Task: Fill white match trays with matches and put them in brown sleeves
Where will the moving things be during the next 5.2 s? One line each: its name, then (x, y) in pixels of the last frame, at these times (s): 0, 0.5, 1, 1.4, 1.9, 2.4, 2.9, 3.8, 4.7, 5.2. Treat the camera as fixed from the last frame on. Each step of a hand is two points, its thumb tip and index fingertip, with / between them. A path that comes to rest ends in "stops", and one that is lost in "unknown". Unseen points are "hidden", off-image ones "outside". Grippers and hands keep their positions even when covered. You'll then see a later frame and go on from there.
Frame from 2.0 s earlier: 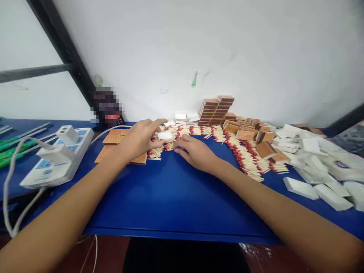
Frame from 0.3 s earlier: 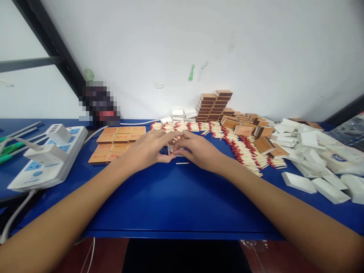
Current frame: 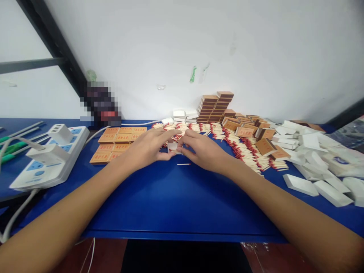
white match tray: (173, 146) (165, 134) (164, 132) (161, 128) (162, 128) (162, 130) (170, 141) (165, 129) (166, 133) (170, 141)
red-tipped match: hidden hidden hidden (152, 165) (151, 166) (152, 164) (174, 137) hidden hidden hidden
red-tipped match: hidden hidden hidden hidden hidden hidden hidden (157, 158) (155, 162) (180, 139)
left hand: (173, 151)/(180, 133) (165, 140)/(167, 122) (162, 137)/(165, 119) (158, 134)/(161, 115) (160, 134)/(162, 115) (160, 136)/(163, 117) (169, 146)/(172, 126) (161, 134)/(165, 116) (164, 138)/(166, 118) (169, 147)/(173, 127)
right hand: (180, 147)/(180, 149) (176, 162)/(179, 163) (172, 153)/(166, 154) (155, 162)/(157, 164) (155, 162)/(153, 159) (157, 162)/(158, 163) (180, 138)/(179, 139) (158, 158)/(160, 157) (162, 159)/(162, 160) (184, 139)/(185, 140)

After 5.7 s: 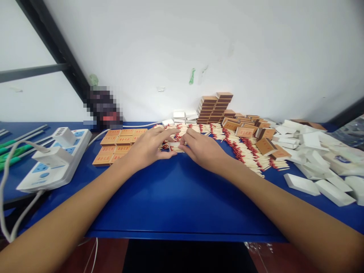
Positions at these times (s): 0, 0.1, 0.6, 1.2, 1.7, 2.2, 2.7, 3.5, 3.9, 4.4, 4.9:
white match tray: (176, 146) (176, 146) (177, 151) (171, 139) (173, 142) (173, 145) (173, 145) (176, 145) (172, 140) (174, 144) (173, 144)
left hand: (175, 151)/(181, 132) (175, 151)/(181, 131) (177, 155)/(181, 134) (171, 143)/(171, 125) (171, 148)/(174, 128) (172, 150)/(175, 131) (172, 150)/(176, 131) (175, 150)/(177, 128) (172, 145)/(172, 126) (173, 149)/(175, 128) (174, 149)/(175, 129)
right hand: (181, 144)/(182, 145) (181, 143)/(183, 143) (183, 143)/(183, 145) (190, 142)/(191, 145) (193, 141)/(196, 144) (194, 142)/(197, 146) (195, 144)/(199, 148) (187, 140)/(187, 142) (190, 148)/(190, 150) (190, 141)/(192, 144) (199, 140)/(199, 142)

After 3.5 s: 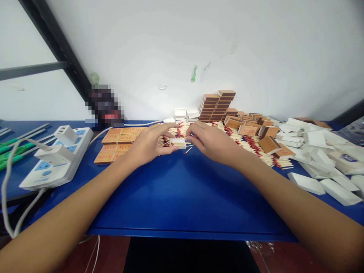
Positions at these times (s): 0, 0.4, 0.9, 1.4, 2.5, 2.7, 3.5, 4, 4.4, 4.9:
white match tray: (177, 143) (173, 139) (175, 142) (175, 143) (174, 142) (175, 142) (182, 149) (178, 149) (179, 153) (179, 152)
left hand: (176, 149)/(179, 127) (173, 144)/(174, 125) (174, 148)/(177, 127) (175, 148)/(177, 128) (173, 148)/(176, 126) (173, 148)/(176, 127) (183, 155)/(185, 132) (177, 154)/(180, 137) (178, 158)/(182, 143) (177, 157)/(181, 141)
right hand: (189, 138)/(188, 140) (191, 147)/(191, 149) (192, 140)/(193, 142) (200, 139)/(200, 141) (193, 148)/(190, 149) (191, 148)/(188, 151) (183, 148)/(185, 148) (187, 144)/(188, 145) stops

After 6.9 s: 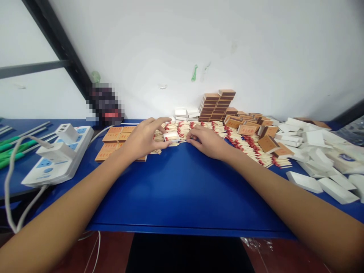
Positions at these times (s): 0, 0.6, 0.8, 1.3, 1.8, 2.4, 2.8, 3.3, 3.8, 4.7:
left hand: (171, 143)/(172, 122) (170, 144)/(172, 123) (170, 145)/(172, 125) (174, 146)/(176, 125) (166, 136)/(167, 118) (167, 138)/(168, 118) (167, 138)/(168, 118) (169, 141)/(170, 121) (172, 143)/(174, 122) (166, 138)/(167, 118)
right hand: (190, 140)/(189, 142) (191, 140)/(192, 143) (196, 134)/(196, 137) (183, 137)/(181, 140) (176, 147)/(176, 148) (176, 149)/(176, 151) (177, 149)/(177, 150) (184, 142)/(184, 145) (183, 135)/(181, 137) (181, 147)/(181, 148)

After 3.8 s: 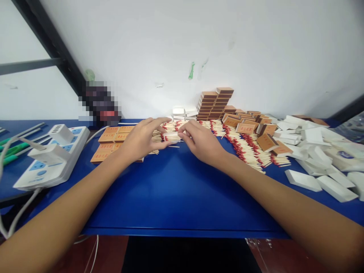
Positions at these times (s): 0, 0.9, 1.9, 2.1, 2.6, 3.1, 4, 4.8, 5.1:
white match tray: (172, 137) (166, 132) (168, 134) (170, 140) (172, 138) (167, 132) (167, 134) (168, 138) (169, 139)
red-tipped match: (174, 146) (174, 146) (175, 147) (177, 138) hidden hidden hidden hidden hidden
red-tipped match: hidden hidden hidden hidden hidden hidden (174, 148) (185, 146) (185, 149)
left hand: (170, 143)/(172, 122) (164, 137)/(165, 117) (167, 140)/(167, 120) (170, 146)/(172, 124) (171, 145)/(174, 123) (164, 138)/(165, 118) (167, 139)/(167, 120) (167, 143)/(169, 123) (168, 144)/(169, 123)
right hand: (181, 134)/(179, 137) (179, 146)/(179, 148) (181, 145)/(182, 147) (183, 138)/(183, 139) (184, 135)/(183, 137) (186, 138)/(187, 140) (180, 145)/(181, 147) (192, 143)/(186, 146) (190, 145)/(189, 148)

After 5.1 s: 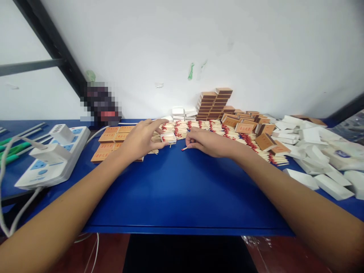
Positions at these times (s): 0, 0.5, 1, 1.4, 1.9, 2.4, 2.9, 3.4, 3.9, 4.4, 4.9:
white match tray: (168, 139) (174, 142) (164, 132) (165, 132) (165, 130) (166, 133) (169, 139) (177, 146) (168, 134) stops
red-tipped match: hidden hidden hidden hidden (172, 149) (174, 149) (179, 150) hidden hidden hidden hidden
left hand: (167, 144)/(169, 123) (172, 147)/(177, 126) (162, 136)/(163, 117) (163, 137)/(163, 117) (163, 136)/(163, 116) (163, 138)/(164, 118) (168, 143)/(169, 123) (174, 151)/(179, 129) (167, 140)/(168, 119) (163, 137)/(164, 117) (165, 138)/(165, 119)
right hand: (189, 144)/(189, 148) (180, 140)/(179, 143) (176, 145)/(170, 147) (176, 143)/(179, 144) (179, 145)/(181, 148) (173, 149)/(179, 153) (188, 148)/(188, 152) (182, 143)/(183, 146) (182, 135)/(180, 139) (174, 146)/(170, 146) (176, 147)/(178, 148)

